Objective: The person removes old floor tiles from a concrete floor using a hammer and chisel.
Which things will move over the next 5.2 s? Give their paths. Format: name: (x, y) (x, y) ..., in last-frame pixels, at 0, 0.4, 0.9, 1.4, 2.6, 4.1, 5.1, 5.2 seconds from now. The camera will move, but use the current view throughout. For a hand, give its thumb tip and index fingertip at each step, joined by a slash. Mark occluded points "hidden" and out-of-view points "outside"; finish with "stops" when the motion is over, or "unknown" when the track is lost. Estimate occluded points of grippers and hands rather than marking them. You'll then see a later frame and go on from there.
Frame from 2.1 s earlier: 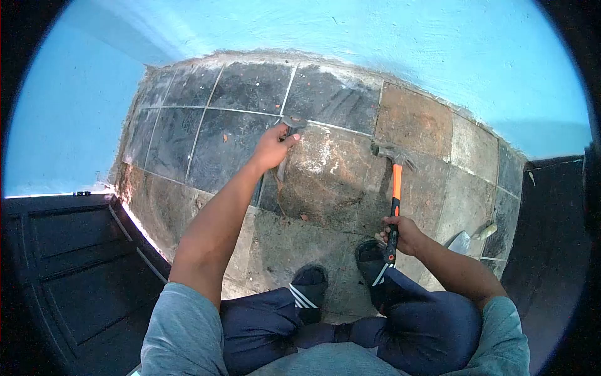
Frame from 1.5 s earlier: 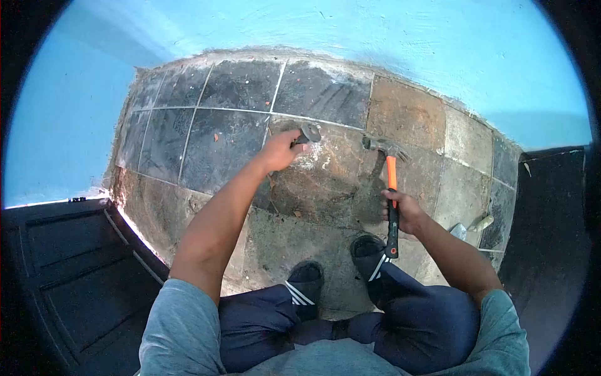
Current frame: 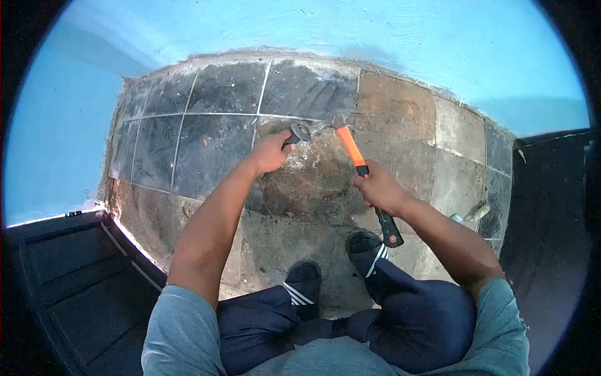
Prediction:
claw hammer with orange and black handle: (361, 167) (382, 172) (387, 156) (359, 149) (375, 149) (331, 149) (345, 138) (348, 137)
chisel with round hand guard: (285, 144) (281, 143) (280, 147) (293, 149) (252, 143) (260, 154) (257, 152) (253, 152)
left hand: (295, 147)/(291, 137) (299, 143)/(294, 133) (295, 147)/(291, 134) (303, 155)/(295, 145) (260, 135)/(249, 131) (270, 151)/(260, 145) (266, 149)/(256, 148) (262, 149)/(251, 148)
right hand: (355, 183)/(359, 181) (377, 182)/(380, 184) (381, 164)/(385, 165) (353, 162)/(357, 162) (370, 159)/(374, 162) (332, 158)/(336, 155) (336, 143)/(344, 145) (340, 142)/(346, 146)

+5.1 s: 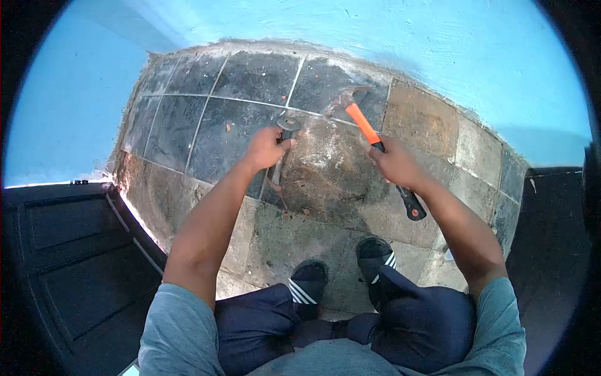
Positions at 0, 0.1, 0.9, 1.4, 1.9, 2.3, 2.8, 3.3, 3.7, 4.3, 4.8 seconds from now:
claw hammer with orange and black handle: (376, 144) (378, 143) (380, 138) (365, 155) (387, 159) (387, 151) (414, 92) (381, 109) (359, 137) (386, 136) (361, 142)
right hand: (367, 148)/(373, 150) (371, 147)/(375, 151) (372, 137)/(377, 140) (359, 157)/(366, 158) (379, 158)/(382, 170) (380, 149)/(383, 159) (406, 81)/(402, 98) (372, 107)/(378, 109) (353, 138)/(360, 136) (380, 131)/(381, 142) (356, 137)/(362, 144)

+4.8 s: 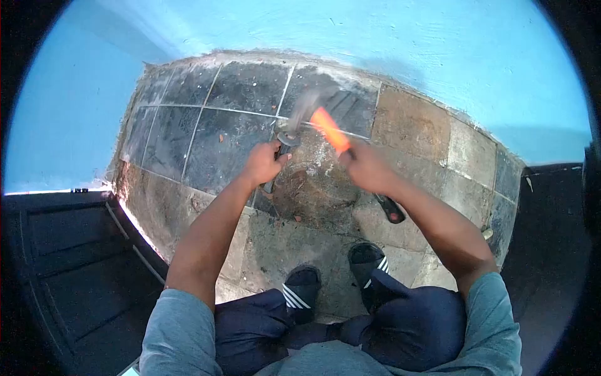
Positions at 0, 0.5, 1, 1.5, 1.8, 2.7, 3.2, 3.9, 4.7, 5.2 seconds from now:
claw hammer with orange and black handle: (346, 150) (401, 97) (361, 157) (377, 134) (347, 170) (368, 162) (402, 120) (402, 119) (351, 162) (372, 180)
right hand: (339, 146)/(347, 151) (390, 94)/(388, 105) (353, 160)/(358, 166) (367, 131)/(370, 140) (343, 166)/(349, 167) (359, 161)/(362, 170) (393, 117)/(391, 123) (394, 113)/(392, 120) (345, 165)/(348, 171) (367, 179)/(368, 187)

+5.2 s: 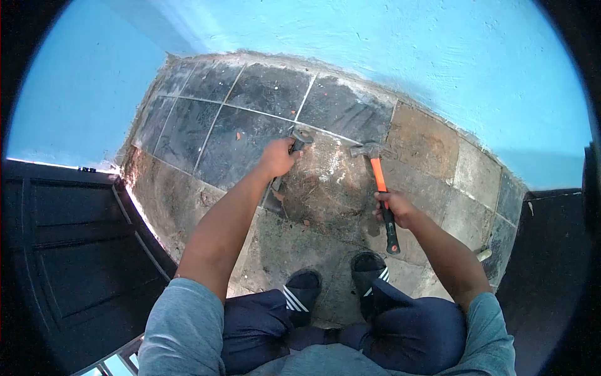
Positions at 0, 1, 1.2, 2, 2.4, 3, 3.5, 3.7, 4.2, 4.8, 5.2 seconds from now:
claw hammer with orange and black handle: (382, 191) (418, 118) (365, 147) (372, 164) (397, 130) (397, 126) (394, 148) (379, 147) (410, 169) (428, 189) (429, 187)
chisel with round hand guard: (290, 155) (293, 158) (296, 159) (298, 161) (299, 160) (300, 160) (299, 161) (299, 161) (299, 162) (264, 198) (287, 158)
left hand: (301, 155)/(294, 147) (304, 158)/(293, 155) (307, 160)/(295, 157) (309, 162)/(299, 155) (310, 160)/(302, 153) (312, 160)/(300, 156) (309, 161)/(298, 157) (308, 161)/(299, 157) (310, 160)/(301, 153) (279, 189)/(277, 188) (296, 159)/(287, 156)
right hand: (377, 190)/(377, 197) (412, 106)/(405, 116) (358, 135)/(363, 135) (361, 157)/(365, 164) (387, 119)/(388, 131) (386, 115)/(385, 126) (385, 132)/(386, 147) (366, 136)/(371, 144) (399, 157)/(401, 165) (421, 179)/(421, 186) (424, 178)/(424, 183)

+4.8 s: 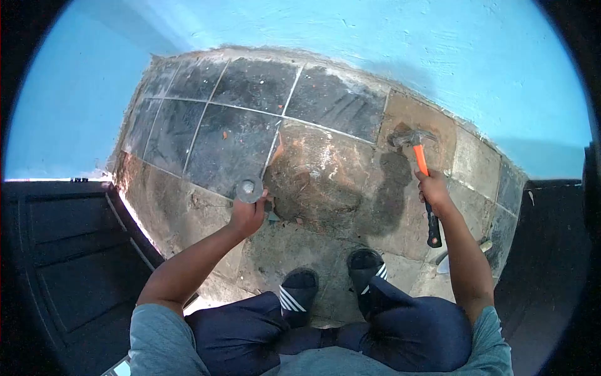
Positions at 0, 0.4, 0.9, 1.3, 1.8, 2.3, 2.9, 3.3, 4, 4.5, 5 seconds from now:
claw hammer with orange and black handle: (425, 180) (429, 178) (363, 145) (381, 133) (383, 160) (432, 191) (433, 207) (457, 202) (453, 206) stops
chisel with round hand guard: (252, 200) (275, 155) (287, 162) (280, 166) (264, 195) (232, 269) (261, 242) (239, 242) (283, 292) (314, 309) (326, 330)
steel trowel with pale handle: (448, 263) (448, 263) (448, 263) (448, 263) (448, 263) (448, 263) (448, 263) (448, 263) (459, 263) (437, 181) (290, 233)
left hand: (266, 190)/(265, 189) (285, 156)/(275, 153) (296, 166)/(288, 161) (289, 170)/(280, 163) (269, 199)/(260, 185) (238, 279)/(231, 272) (279, 241)/(271, 231) (254, 251)/(245, 242) (285, 298)/(297, 270) (290, 310)/(303, 290) (303, 330)/(308, 315)
right hand: (417, 173)/(418, 179) (421, 170)/(420, 175) (355, 140)/(356, 133) (371, 128)/(371, 125) (372, 156)/(370, 150) (423, 184)/(424, 181) (427, 202)/(427, 198) (452, 200)/(456, 197) (473, 267)/(473, 258) (465, 204)/(465, 188) (338, 247)/(328, 233)

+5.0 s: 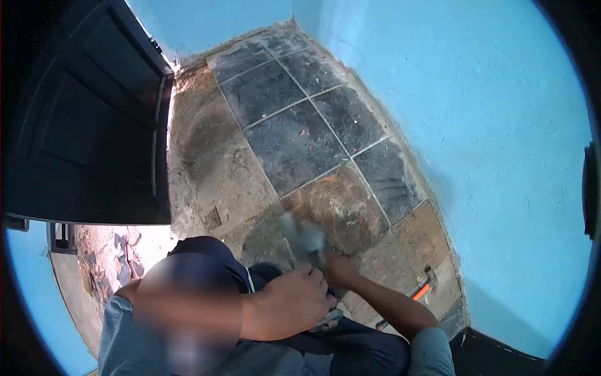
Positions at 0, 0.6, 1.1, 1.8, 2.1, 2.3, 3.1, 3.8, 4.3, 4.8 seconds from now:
chisel with round hand guard: (326, 318) (272, 288) (222, 252) (156, 284) (159, 287) (171, 282) (154, 295) (132, 308) (125, 312) (141, 327)
steel trowel with pale handle: (308, 241) (381, 151) (327, 123) (226, 209) (176, 267) (147, 270) (125, 263) (213, 363) (161, 339) outside
left hand: (310, 310)/(318, 302) (316, 287)/(319, 280) (241, 285)/(248, 267) (186, 307)/(180, 287) (186, 312)/(182, 293) (190, 306)/(192, 289) (153, 317)/(156, 303) (138, 334)/(140, 322) (136, 341)/(139, 329) (138, 340)/(140, 329)
right hand: (324, 273)/(323, 259) (379, 185)/(386, 177) (344, 161)/(349, 151) (258, 230)/(262, 215) (215, 282)/(208, 266) (195, 286)/(188, 269) (162, 238)/(156, 237) (237, 331)/(239, 329) (183, 305)/(179, 299) (242, 348)/(241, 347)

